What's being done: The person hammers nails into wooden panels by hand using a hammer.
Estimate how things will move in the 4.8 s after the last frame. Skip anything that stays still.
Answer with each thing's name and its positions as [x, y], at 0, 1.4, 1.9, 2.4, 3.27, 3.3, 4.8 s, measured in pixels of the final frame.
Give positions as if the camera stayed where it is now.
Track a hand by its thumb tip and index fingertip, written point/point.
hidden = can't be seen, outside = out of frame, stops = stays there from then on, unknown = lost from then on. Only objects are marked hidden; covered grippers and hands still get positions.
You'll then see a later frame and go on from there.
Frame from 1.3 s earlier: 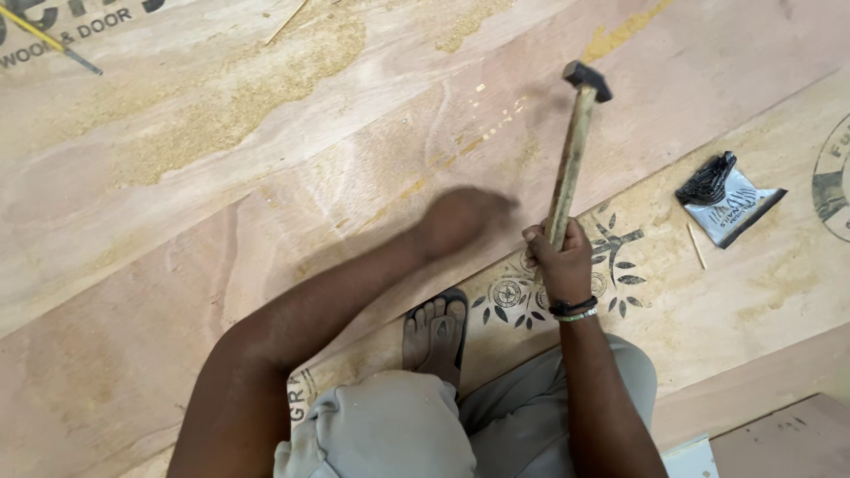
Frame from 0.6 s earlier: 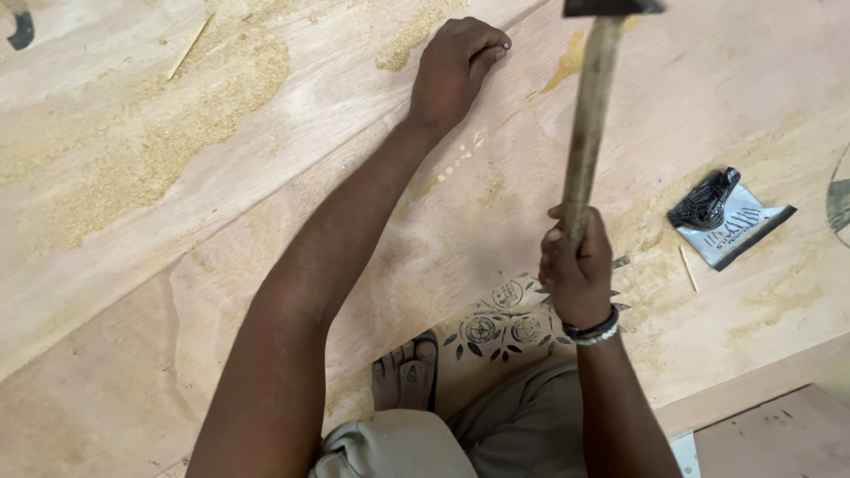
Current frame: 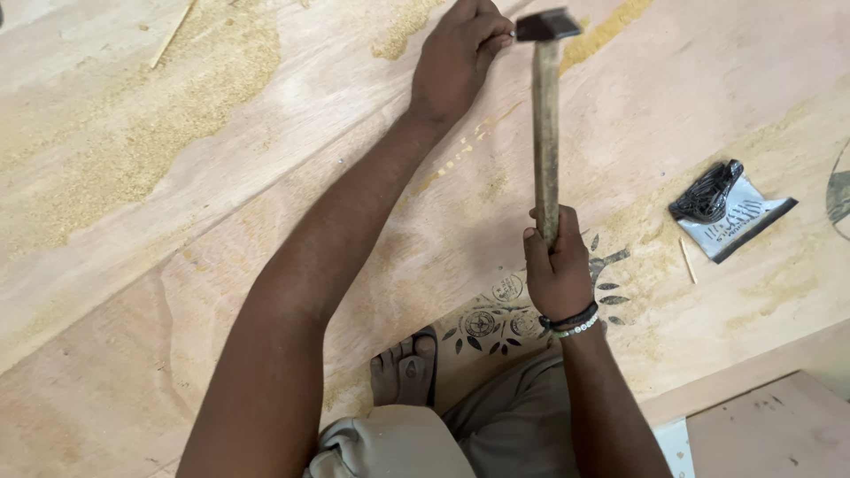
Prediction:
wooden-handled hammer: [546, 113] [658, 131] [804, 170] [846, 291] outside outside [609, 164]
left hand: [510, 36]/[506, 29] [433, 98]/[415, 87] [431, 96]/[413, 82] [428, 90]/[413, 77] [432, 86]/[410, 86] [431, 87]/[410, 86] [419, 86]/[393, 81]
right hand: [534, 226]/[535, 211] [571, 220]/[561, 218] [591, 229]/[580, 227] [601, 212]/[600, 210] [610, 214]/[614, 208] [602, 218]/[610, 213] [546, 191]/[549, 209]

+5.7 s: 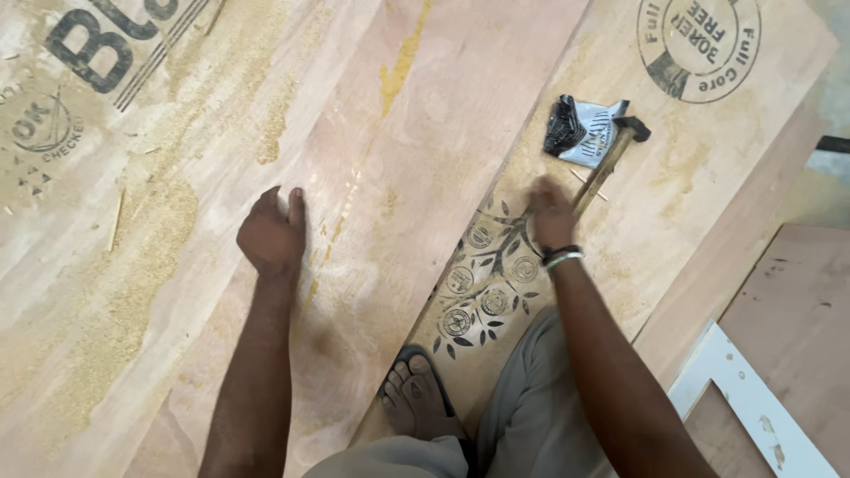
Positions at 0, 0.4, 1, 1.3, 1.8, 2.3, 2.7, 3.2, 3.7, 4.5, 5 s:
wooden-handled hammer: [602, 170] [552, 212] [552, 212] [552, 212] [552, 212] [552, 212] [552, 212] [552, 212] [612, 203] [273, 66] [248, 82]
long pinkish plywood panel: [365, 252] [366, 243] [359, 260] [328, 284] stops
small dark nail: hidden hidden hidden hidden hidden hidden [426, 196] [399, 214] [357, 94] [358, 61] [357, 64]
left hand: [297, 191]/[277, 189] [294, 193]/[274, 187] [262, 243]/[244, 239] [259, 233]/[243, 226] [247, 247]/[233, 238] [250, 247]/[236, 240] [309, 246]/[298, 232] [396, 222]/[394, 217] [358, 96]/[353, 93] [358, 62]/[350, 68] [352, 65]/[349, 68]
right hand: [534, 193]/[541, 180] [444, 193]/[483, 186] [451, 249]/[447, 240] [565, 118]/[565, 110] [560, 147]/[567, 141] [447, 170]/[440, 164] [433, 184]/[427, 179] [470, 229]/[466, 227] [619, 224]/[622, 225] [421, 172]/[404, 148] [404, 158]/[392, 139]

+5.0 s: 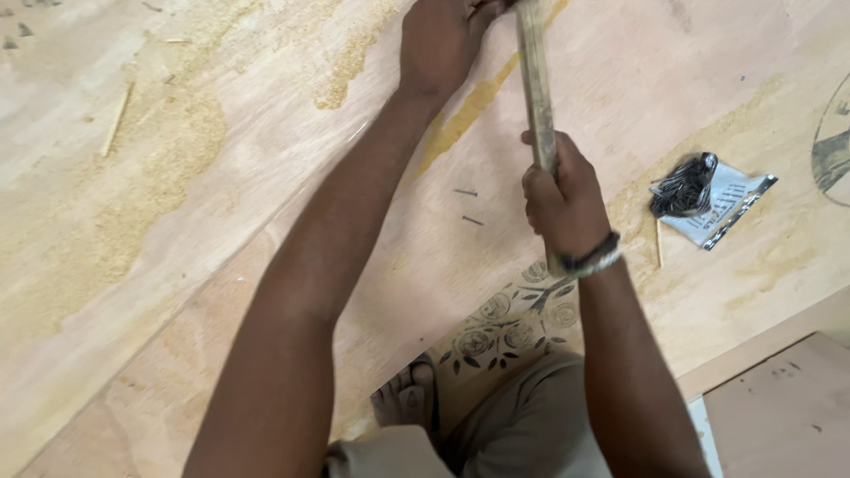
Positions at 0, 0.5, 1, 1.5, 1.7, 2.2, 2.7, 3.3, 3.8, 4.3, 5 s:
wooden-handled hammer: [538, 93] [582, 256] [605, 209] [728, 239] outside [715, 250] [590, 220] [731, 254] outside outside outside
left hand: [495, 7]/[487, 9] [450, 106]/[415, 44] [453, 158]/[393, 82] [449, 151]/[394, 77] [445, 151]/[382, 79] [437, 144]/[384, 94] [423, 127]/[383, 81] [422, 136]/[380, 84] [426, 136]/[384, 86] [423, 133]/[382, 87] [453, 184]/[450, 174]
right hand: [537, 163]/[526, 131] [537, 232]/[529, 205] [555, 161]/[543, 167] [603, 168]/[597, 167] [601, 164]/[597, 156] [566, 155]/[554, 166] [525, 153]/[531, 149] [592, 163]/[576, 171] [619, 154]/[603, 145] [614, 150]/[594, 128] [626, 237]/[604, 250]

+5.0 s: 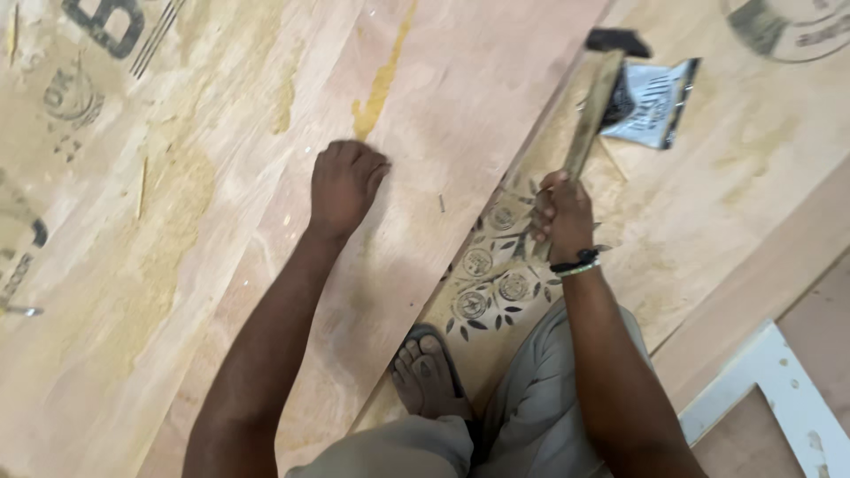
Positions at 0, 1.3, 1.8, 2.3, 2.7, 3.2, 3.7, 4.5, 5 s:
wooden-handled hammer: [594, 119] [583, 105] [581, 112] [804, 106] [838, 123] [846, 215] [702, 140] [802, 94] [596, 91]
small dark nail: [386, 163] [556, 60] [553, 60] [553, 70] [553, 70] [553, 70] hidden hidden hidden
left hand: [387, 170]/[382, 163] [553, 70]/[546, 68] [546, 70]/[542, 63] [504, 169]/[479, 121] [504, 163]/[483, 118] [500, 176]/[475, 112] [505, 191]/[471, 114] [502, 194]/[466, 118] [500, 188]/[466, 107]
right hand: [560, 173]/[547, 192] [567, 183]/[562, 176] [571, 190]/[564, 183] [639, 155]/[633, 154] [662, 158]/[656, 155] [671, 173]/[665, 172] [607, 159]/[610, 154] [637, 152]/[639, 138] [607, 138]/[596, 148]

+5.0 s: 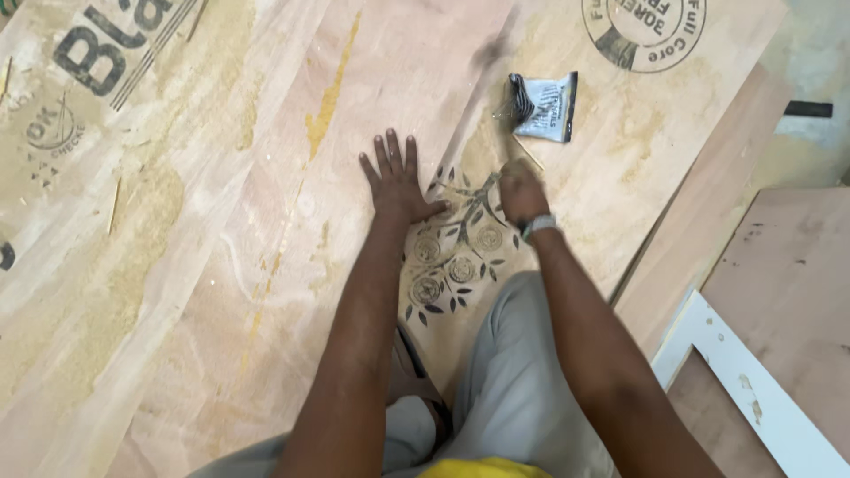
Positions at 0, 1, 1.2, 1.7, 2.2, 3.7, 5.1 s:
wooden-handled hammer: [505, 119] [463, 268] [466, 268] [474, 266] stops
long pinkish plywood panel: [309, 250] [309, 250] [309, 250] [269, 418] [366, 234] [350, 179] [329, 253]
left hand: [446, 211]/[408, 141] [202, 307]/[187, 314] [199, 326]/[193, 329] [232, 445]/[184, 452] [274, 361]/[227, 358] [236, 353]/[201, 337] [279, 451]/[279, 464]
right hand: [525, 158]/[518, 167] [444, 263]/[449, 267] [409, 291]/[415, 303] [388, 369]/[410, 405] [425, 328]/[435, 365] [383, 298]/[385, 304] [433, 261]/[430, 266]

